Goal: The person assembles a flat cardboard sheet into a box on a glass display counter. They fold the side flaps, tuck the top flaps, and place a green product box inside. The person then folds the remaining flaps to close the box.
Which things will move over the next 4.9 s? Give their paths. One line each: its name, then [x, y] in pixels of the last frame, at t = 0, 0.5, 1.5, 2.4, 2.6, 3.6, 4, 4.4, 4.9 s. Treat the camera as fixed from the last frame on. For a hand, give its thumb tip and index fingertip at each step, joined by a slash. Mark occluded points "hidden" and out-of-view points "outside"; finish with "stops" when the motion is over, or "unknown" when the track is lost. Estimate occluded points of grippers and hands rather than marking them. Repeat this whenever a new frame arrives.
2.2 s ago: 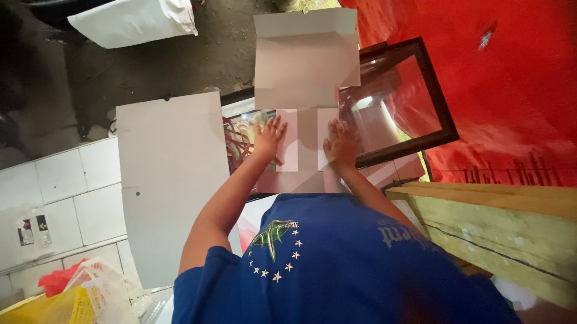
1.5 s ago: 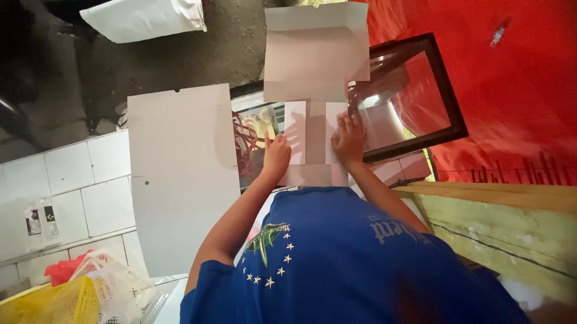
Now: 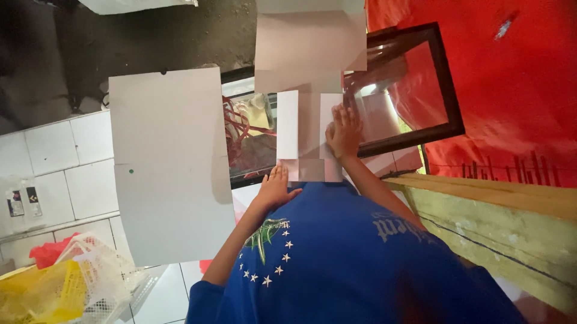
cardboard box blank with green printed flaps: [309, 86] [308, 86] [305, 90] [300, 95] [300, 95] [302, 96] [303, 96] [299, 87] [257, 136]
left hand: [301, 190]/[285, 166] [289, 196]/[280, 173] [265, 113]/[253, 103] [303, 118]/[282, 94] [302, 112]/[280, 93] [266, 88]/[254, 83] [280, 100]/[276, 103] [277, 98]/[279, 90] [240, 110]/[240, 105]
right hand: [328, 128]/[334, 106] [329, 127]/[334, 107] [329, 133]/[333, 112] [323, 138]/[326, 120] [323, 139]/[326, 120] [324, 139]/[328, 119] [324, 139]/[328, 118] [341, 126]/[344, 112] [388, 120]/[384, 115]

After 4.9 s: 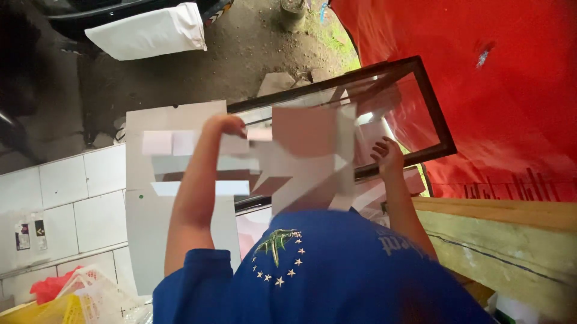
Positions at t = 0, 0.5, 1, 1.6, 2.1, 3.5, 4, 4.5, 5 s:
cardboard box blank with green printed flaps: [263, 160] [265, 157] [265, 168] [264, 176] [261, 171] [261, 174] [260, 172] [261, 165] [259, 152]
left hand: [247, 137]/[247, 132] [297, 134]/[295, 108] [292, 138]/[291, 126] [305, 166]/[302, 140] [303, 166]/[287, 138] [299, 164]/[280, 138] [299, 163]/[279, 137] [286, 131]/[284, 123] [331, 169]/[317, 142]
right hand: [387, 141]/[383, 136] [334, 134]/[346, 118] [332, 140]/[348, 119] [317, 146]/[315, 130] [309, 156]/[313, 136] [332, 149]/[332, 135] [331, 149]/[330, 130] [386, 155]/[377, 152] [347, 152]/[345, 151]

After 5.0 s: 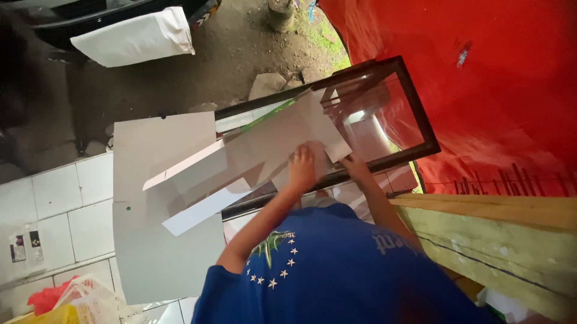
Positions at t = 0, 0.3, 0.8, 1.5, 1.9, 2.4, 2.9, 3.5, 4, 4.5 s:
left hand: [324, 175]/[310, 148] [311, 181]/[305, 162] [318, 185]/[311, 163] [317, 186]/[311, 165] [316, 192]/[309, 166] [292, 180]/[292, 175] [289, 167]/[284, 153] [295, 172]/[288, 157] stops
right hand: [340, 158]/[338, 157] [339, 160]/[348, 145] [338, 151]/[336, 148] [327, 136]/[338, 115] [339, 156]/[353, 138] [311, 183]/[308, 167] [298, 162]/[292, 149] [301, 191]/[298, 171] [312, 188]/[313, 165] [304, 192]/[301, 171]

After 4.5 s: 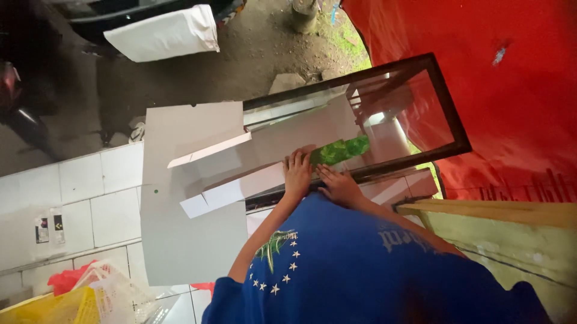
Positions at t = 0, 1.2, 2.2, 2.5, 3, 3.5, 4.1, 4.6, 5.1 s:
cardboard box blank with green printed flaps: [270, 153] [282, 124] [288, 122] [289, 119] [290, 121] [288, 123] [280, 126] stops
left hand: [311, 164]/[307, 151] [301, 168]/[295, 165] [318, 170]/[315, 177] [332, 182]/[326, 174] [322, 173]/[320, 174] [322, 175]/[316, 177] [318, 172]/[314, 173] stops
right hand: [319, 189]/[317, 167] [315, 149]/[317, 136] [326, 173]/[323, 171] [331, 165]/[328, 165] [323, 172]/[320, 173] [325, 177]/[326, 180] [323, 173]/[322, 177] [323, 177]/[323, 178] [321, 173]/[319, 176]

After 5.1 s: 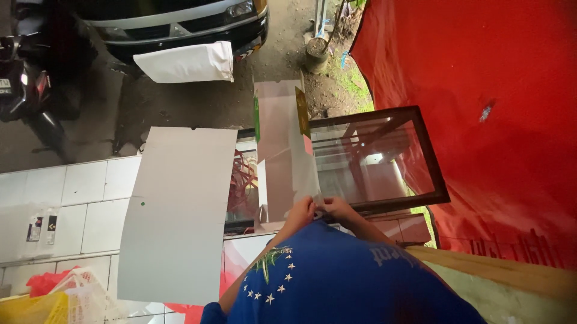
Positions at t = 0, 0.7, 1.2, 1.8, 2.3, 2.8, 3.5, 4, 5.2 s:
left hand: [314, 203]/[311, 206] [321, 207]/[318, 206] [319, 204]/[316, 203] [319, 203]/[316, 204] [322, 203]/[318, 205] [321, 203]/[317, 204] [322, 204]/[324, 206] [320, 207]/[323, 206] [265, 199]/[261, 199]
right hand: [316, 204]/[314, 207] [324, 204]/[319, 207] [322, 203]/[319, 206] [324, 206]/[319, 206] [325, 203]/[320, 204] [323, 204]/[319, 206] [326, 203]/[327, 206] [328, 205]/[329, 205] [327, 206]/[333, 198]

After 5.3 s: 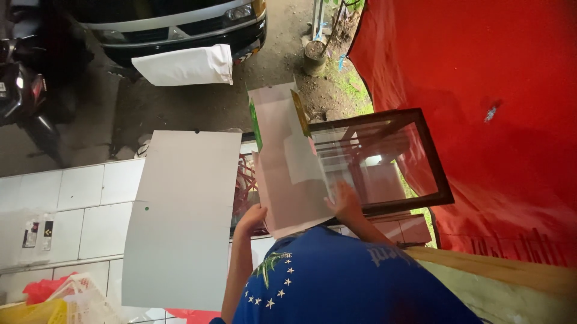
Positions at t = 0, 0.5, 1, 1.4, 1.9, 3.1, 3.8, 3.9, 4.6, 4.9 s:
cardboard box blank with green printed flaps: [288, 158] [293, 149] [303, 142] [305, 143] [308, 142] [313, 143] [311, 145] [312, 146] [310, 152] [309, 151]
left hand: [266, 205]/[266, 206] [271, 194]/[277, 197] [292, 200]/[285, 197] [289, 201]/[291, 204] [293, 198]/[295, 201] [297, 199]/[301, 201] [292, 203]/[295, 203] [295, 205]/[296, 206] [293, 210]/[293, 214] [294, 213]/[290, 214]
right hand: [325, 200]/[331, 188] [311, 201]/[311, 199] [306, 212]/[305, 208] [306, 209]/[302, 201] [307, 209]/[299, 196] [308, 204]/[304, 198] [302, 206]/[299, 201] [299, 207]/[299, 205] [296, 214]/[298, 217] [294, 218]/[292, 218]

